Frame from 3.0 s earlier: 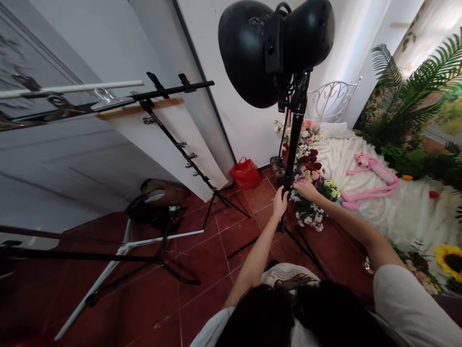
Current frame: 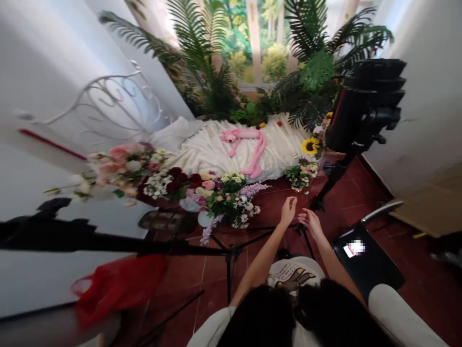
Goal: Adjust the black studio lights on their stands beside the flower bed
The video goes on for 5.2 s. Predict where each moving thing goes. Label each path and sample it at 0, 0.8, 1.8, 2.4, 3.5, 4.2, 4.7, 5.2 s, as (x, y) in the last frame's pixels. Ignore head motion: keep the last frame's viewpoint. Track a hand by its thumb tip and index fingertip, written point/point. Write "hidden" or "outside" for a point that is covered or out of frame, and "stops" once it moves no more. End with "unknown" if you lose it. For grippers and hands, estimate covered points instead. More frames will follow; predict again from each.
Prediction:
black dome studio lamp on stand: (65, 236) (65, 236) (65, 236) (65, 236) (65, 236) (65, 236) outside outside
black LED studio light on stand: (365, 108) (356, 116) (342, 154) stops
left hand: (295, 200)/(297, 198) (319, 199)/(321, 196) (320, 201)/(320, 197) (321, 201)/(320, 199) (267, 194)/(269, 193) (179, 257)/(189, 255) (170, 242)/(162, 242) (168, 242)/(162, 242)
right hand: (307, 210)/(304, 210) (323, 210)/(327, 210) (323, 197)/(328, 190) (327, 208)/(330, 210) (287, 199)/(284, 199) (197, 226)/(196, 228) (181, 230)/(174, 235) (182, 230)/(173, 232)

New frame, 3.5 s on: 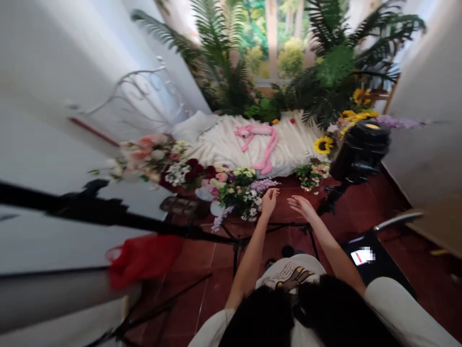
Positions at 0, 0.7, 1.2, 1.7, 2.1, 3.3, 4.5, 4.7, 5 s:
black dome studio lamp on stand: (94, 210) (94, 210) outside outside outside (6, 150) (175, 224) stops
left hand: (276, 191)/(278, 190) (192, 241)/(200, 241) (185, 227)/(179, 226) (184, 226)/(179, 226) (185, 226)/(179, 226) (186, 226)/(181, 226) (299, 200)/(300, 198) (316, 200)/(317, 198) (334, 203)/(332, 199)
right hand: (295, 197)/(293, 197) (209, 215)/(208, 216) (195, 217)/(188, 220) (196, 217)/(188, 218) (95, 230)/(84, 199) (181, 221)/(180, 214) (313, 212)/(313, 210) (325, 215)/(323, 214) (333, 211)/(332, 214)

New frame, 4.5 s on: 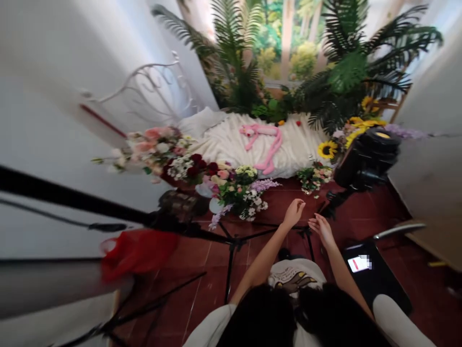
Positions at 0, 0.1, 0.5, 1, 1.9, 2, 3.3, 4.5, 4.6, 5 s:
black dome studio lamp on stand: (108, 212) (108, 212) (108, 212) (108, 212) (108, 212) (108, 212) (108, 212) (108, 212) (12, 141) (27, 138)
black LED studio light on stand: (367, 161) (367, 161) (367, 161) (365, 162) (383, 119) (384, 118) (395, 120) stops
left hand: (303, 204)/(304, 202) (320, 206)/(320, 203) (338, 209)/(336, 206) (336, 210)/(336, 206) (335, 210)/(334, 204) (336, 209)/(334, 205) (325, 204)/(325, 201) (192, 236)/(186, 236) (188, 232)/(178, 232) (187, 224)/(180, 224)
right hand: (316, 217)/(315, 215) (328, 221)/(326, 220) (337, 218)/(335, 221) (336, 209)/(340, 205) (344, 204)/(348, 196) (341, 212)/(343, 207) (324, 216)/(325, 218) (211, 216)/(210, 218) (200, 213)/(197, 213) (196, 216)/(188, 216)

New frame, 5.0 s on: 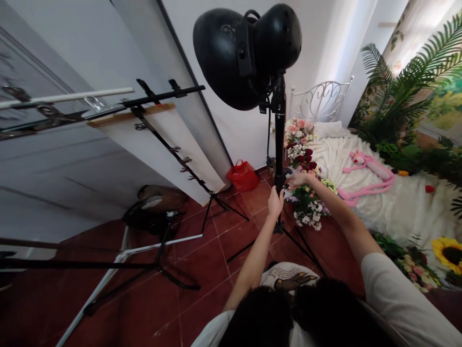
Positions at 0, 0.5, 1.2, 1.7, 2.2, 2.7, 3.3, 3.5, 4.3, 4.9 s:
black dome studio lamp on stand: (279, 108) (279, 107) (280, 99) (280, 104) (279, 109) (359, 228) stops
left hand: (283, 190)/(279, 187) (282, 191)/(278, 187) (282, 189)/(278, 187) (282, 189)/(277, 186) (281, 193)/(276, 190) (313, 215)/(313, 214) (406, 308)/(410, 305) (425, 337)/(432, 335) (420, 334)/(424, 331) (408, 337)/(418, 338)
right hand: (288, 190)/(285, 186) (282, 192)/(281, 186) (287, 167)/(283, 163) (290, 185)/(286, 187) (291, 183)/(289, 186) (323, 223)/(321, 222) (384, 324)/(383, 314) outside/(400, 338) outside (439, 334)/outside

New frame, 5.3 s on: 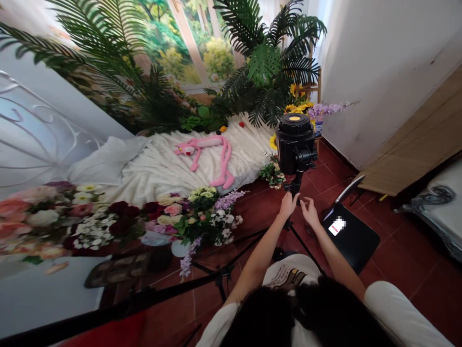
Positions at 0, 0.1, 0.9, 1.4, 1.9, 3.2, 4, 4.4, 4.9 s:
black dome studio lamp on stand: (115, 313) (115, 313) (115, 313) (115, 313) (115, 313) hidden outside outside outside
left hand: (298, 194)/(296, 194) (298, 194)/(296, 194) (252, 202)/(255, 201) (182, 254)/(188, 249) (130, 312)/(132, 310) (121, 306)/(112, 306) stops
right hand: (301, 201)/(304, 198) (302, 201)/(301, 200) (276, 202)/(273, 202) (218, 228)/(216, 230) (164, 269)/(163, 272) outside (96, 325)/(80, 316) (127, 283)/(124, 286) (112, 287)/(139, 279)

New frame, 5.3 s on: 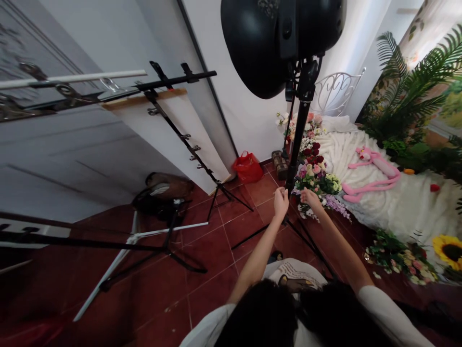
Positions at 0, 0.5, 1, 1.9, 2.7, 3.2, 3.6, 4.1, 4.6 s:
black dome studio lamp on stand: (306, 96) (296, 172) stops
left hand: (287, 191)/(286, 188) (331, 221)/(331, 225) (406, 301)/(409, 299) (420, 322)/(416, 316) (423, 326)/(423, 315) stops
right hand: (306, 187)/(302, 193) (354, 247)/(353, 247) (401, 334)/(396, 330) (412, 329)/(422, 333) outside (413, 330)/(404, 332) (405, 322)/(404, 332) (409, 335)/(420, 335) (394, 318)/(399, 323)

